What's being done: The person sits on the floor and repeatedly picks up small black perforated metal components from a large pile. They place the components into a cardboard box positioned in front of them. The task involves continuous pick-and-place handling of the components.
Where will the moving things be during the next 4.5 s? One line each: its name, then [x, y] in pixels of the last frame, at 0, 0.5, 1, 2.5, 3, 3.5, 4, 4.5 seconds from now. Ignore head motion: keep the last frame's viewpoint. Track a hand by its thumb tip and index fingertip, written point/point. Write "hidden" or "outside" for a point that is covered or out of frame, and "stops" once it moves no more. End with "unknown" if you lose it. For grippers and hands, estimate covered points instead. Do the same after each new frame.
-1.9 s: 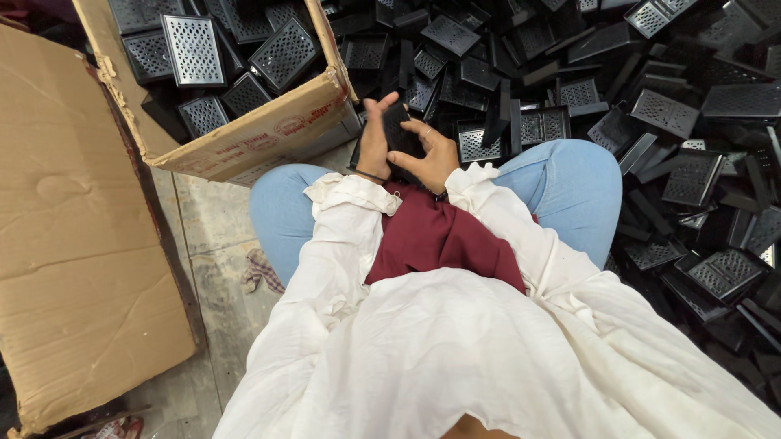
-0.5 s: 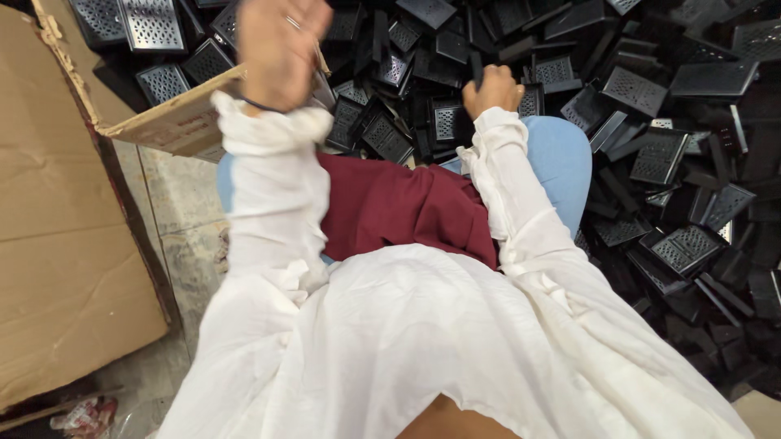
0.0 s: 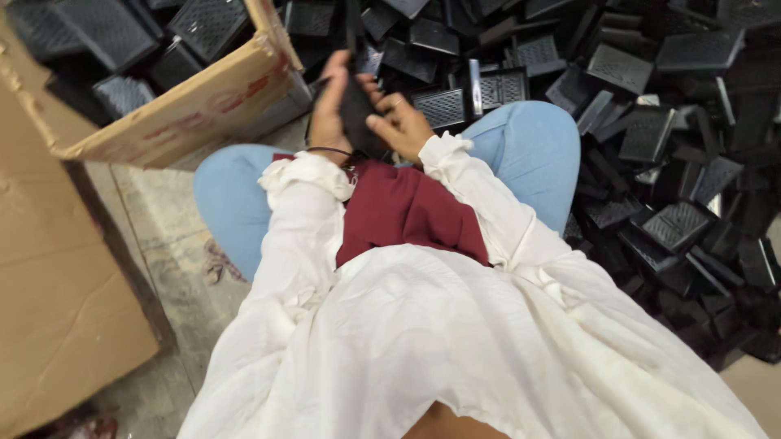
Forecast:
black perforated rectangular case: [356, 110] [341, 115] [365, 123] [361, 93] outside [65, 22] stops
black perforated rectangular case: hidden hidden hidden hidden hidden [428, 25] [318, 93] [329, 114]
left hand: [338, 76]/[344, 58] [330, 73]/[326, 66] [373, 85]/[368, 77] [340, 70]/[353, 60] outside [356, 91]/[357, 84] [322, 77]/[315, 66] [351, 81]/[349, 76]
right hand: [373, 127]/[381, 114] [422, 137]/[412, 125] [424, 73]/[434, 70] [385, 103]/[383, 96] [408, 55]/[417, 32] [447, 11]/[451, 0] [492, 56]/[507, 37] [451, 77]/[461, 59]

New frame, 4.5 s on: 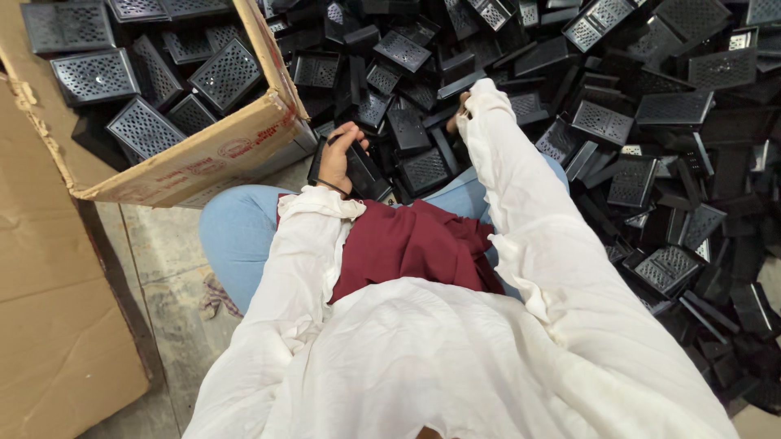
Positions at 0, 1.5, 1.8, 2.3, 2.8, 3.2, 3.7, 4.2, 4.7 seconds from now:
black perforated rectangular case: [332, 156] [361, 135] [369, 132] [362, 136] [360, 135] [359, 80] [301, 64] [230, 45] [230, 45]
black perforated rectangular case: hidden hidden hidden hidden hidden hidden [408, 107] [351, 154] [372, 167]
left hand: [354, 127]/[352, 122] [340, 113]/[356, 108] [328, 114]/[358, 105] [331, 119]/[358, 104] [342, 116]/[353, 103] [361, 119]/[351, 124] [363, 138]/[367, 136] [330, 118]/[331, 100] [350, 115]/[383, 136]
right hand: [448, 125]/[457, 108] [372, 166]/[365, 140] [364, 153]/[374, 128] [356, 161]/[366, 131] [385, 143]/[382, 136] [419, 110]/[420, 95] [422, 110]/[423, 90] [401, 131]/[410, 120] [410, 127]/[407, 118]

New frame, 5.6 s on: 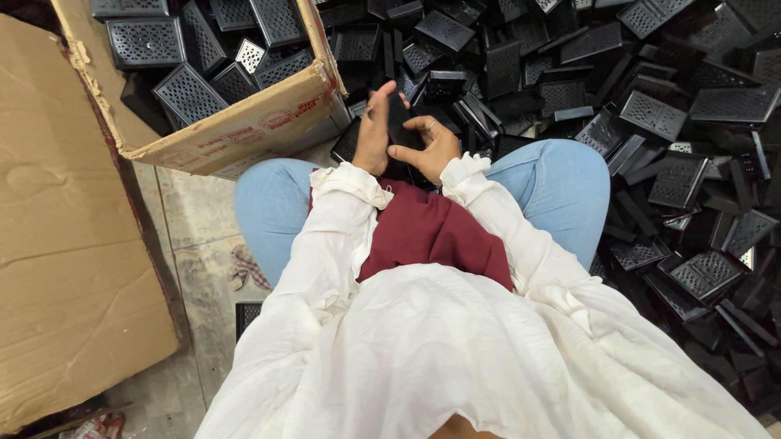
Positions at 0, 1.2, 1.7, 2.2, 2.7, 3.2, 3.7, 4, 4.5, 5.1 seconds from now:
black perforated rectangular case: [402, 124] hidden hidden hidden hidden [234, 20] stops
black perforated rectangular case: hidden hidden [442, 105] [385, 132] [385, 136] [403, 149] [408, 152] [414, 136] [400, 126] [388, 117]
left hand: [375, 99]/[394, 86] [359, 27]/[356, 35] [392, 121]/[390, 112] [376, 94]/[366, 67] [376, 90]/[384, 90] [399, 107]/[413, 118] [409, 107]/[420, 124] [408, 108]/[405, 120] [354, 89]/[396, 87] [379, 98]/[379, 78]
right hand: [393, 152]/[405, 126] [496, 92]/[507, 81] [455, 104]/[456, 86] [399, 140]/[407, 125] [483, 107]/[489, 89] [415, 137]/[417, 122] [428, 129]/[420, 113] [404, 140]/[417, 113] [397, 146]/[405, 115] [415, 128]/[413, 116]

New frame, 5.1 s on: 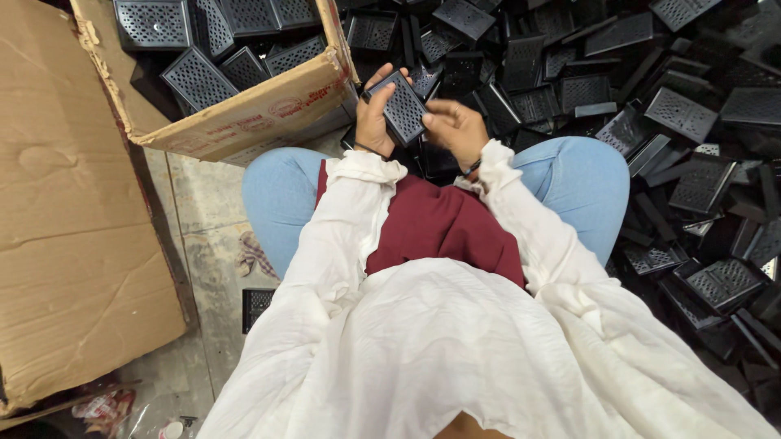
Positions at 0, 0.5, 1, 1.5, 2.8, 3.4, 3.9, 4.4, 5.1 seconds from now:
black perforated rectangular case: [400, 107] [419, 80] hidden hidden hidden hidden hidden hidden hidden
black perforated rectangular case: hidden hidden [491, 99] [503, 80] hidden hidden hidden hidden hidden
left hand: [392, 87]/[393, 66] [422, 119]/[416, 114] [400, 82]/[406, 77] [390, 92]/[385, 88] outside [403, 146]/[377, 130] [410, 121]/[394, 110] [410, 117]/[397, 105] [397, 136]/[404, 118]
right hand: [427, 119]/[426, 107] [452, 105]/[456, 96] [492, 108]/[502, 97] [487, 87]/[509, 59] [460, 117]/[466, 94] [430, 162]/[435, 93] [647, 231]/[682, 225] [761, 403]/[757, 430] [766, 314]/[771, 332]

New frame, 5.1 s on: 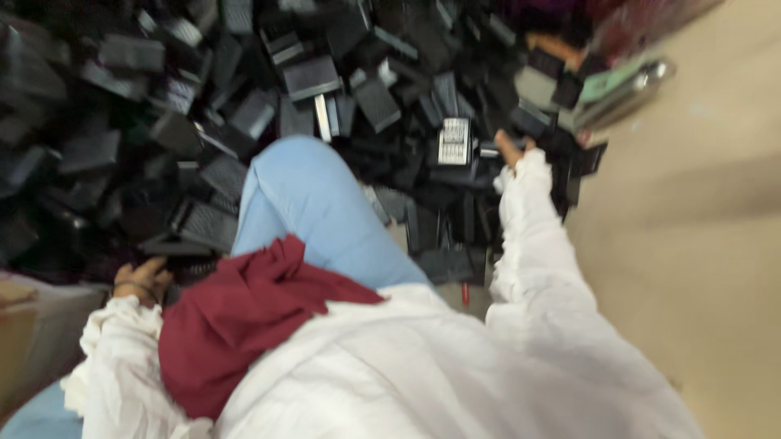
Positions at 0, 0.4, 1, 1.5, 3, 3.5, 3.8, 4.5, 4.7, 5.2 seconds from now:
black perforated rectangular case: hidden hidden hidden hidden hidden hidden hidden hidden [158, 159] [117, 216]
left hand: [177, 265]/[167, 247] [174, 257]/[168, 264] [166, 265]/[164, 264] [168, 270]/[166, 266] [179, 265]/[177, 259] [175, 262]/[173, 254] [172, 252]/[168, 247] [166, 234]/[146, 224] [159, 226]/[136, 230] [132, 210]/[139, 217]
right hand: [503, 131]/[522, 134] [462, 143]/[493, 143] [439, 155]/[459, 156] [412, 147]/[431, 145] [224, 109]/[221, 74] [303, 88]/[326, 59] [266, 102]/[273, 78] [228, 117]/[230, 104] [211, 154]/[212, 134] [172, 223]/[172, 187]

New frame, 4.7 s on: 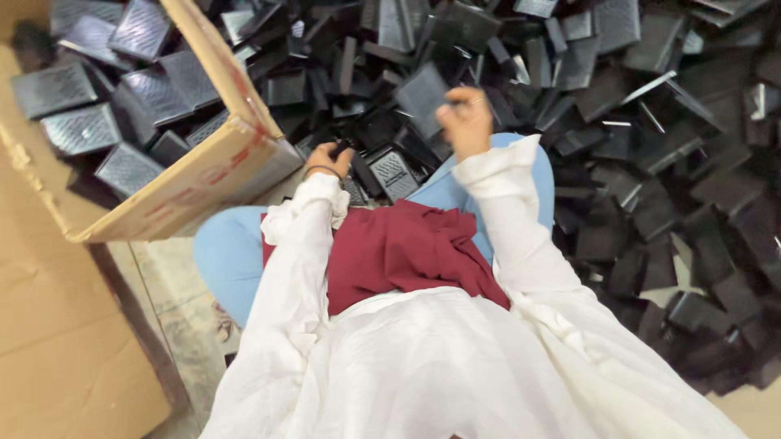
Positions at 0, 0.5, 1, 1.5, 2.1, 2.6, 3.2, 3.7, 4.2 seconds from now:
black perforated rectangular case: [425, 100] [368, 125] [432, 66] [339, 182] [308, 161] [321, 162] [274, 128] outside outside
left hand: [359, 141]/[342, 133] [355, 119]/[353, 126] [412, 94]/[401, 77] [334, 134]/[333, 140] [293, 115]/[329, 114] [341, 126]/[332, 116] [327, 115]/[315, 103] [321, 122]/[326, 128] [335, 115]/[338, 115]
right hand: [437, 110]/[448, 94] [375, 146]/[392, 118] [430, 86]/[447, 70] [356, 156]/[353, 150] [344, 173]/[345, 149] [349, 175]/[348, 149] [391, 136]/[388, 123] [343, 88]/[357, 89] [355, 116]/[358, 118]

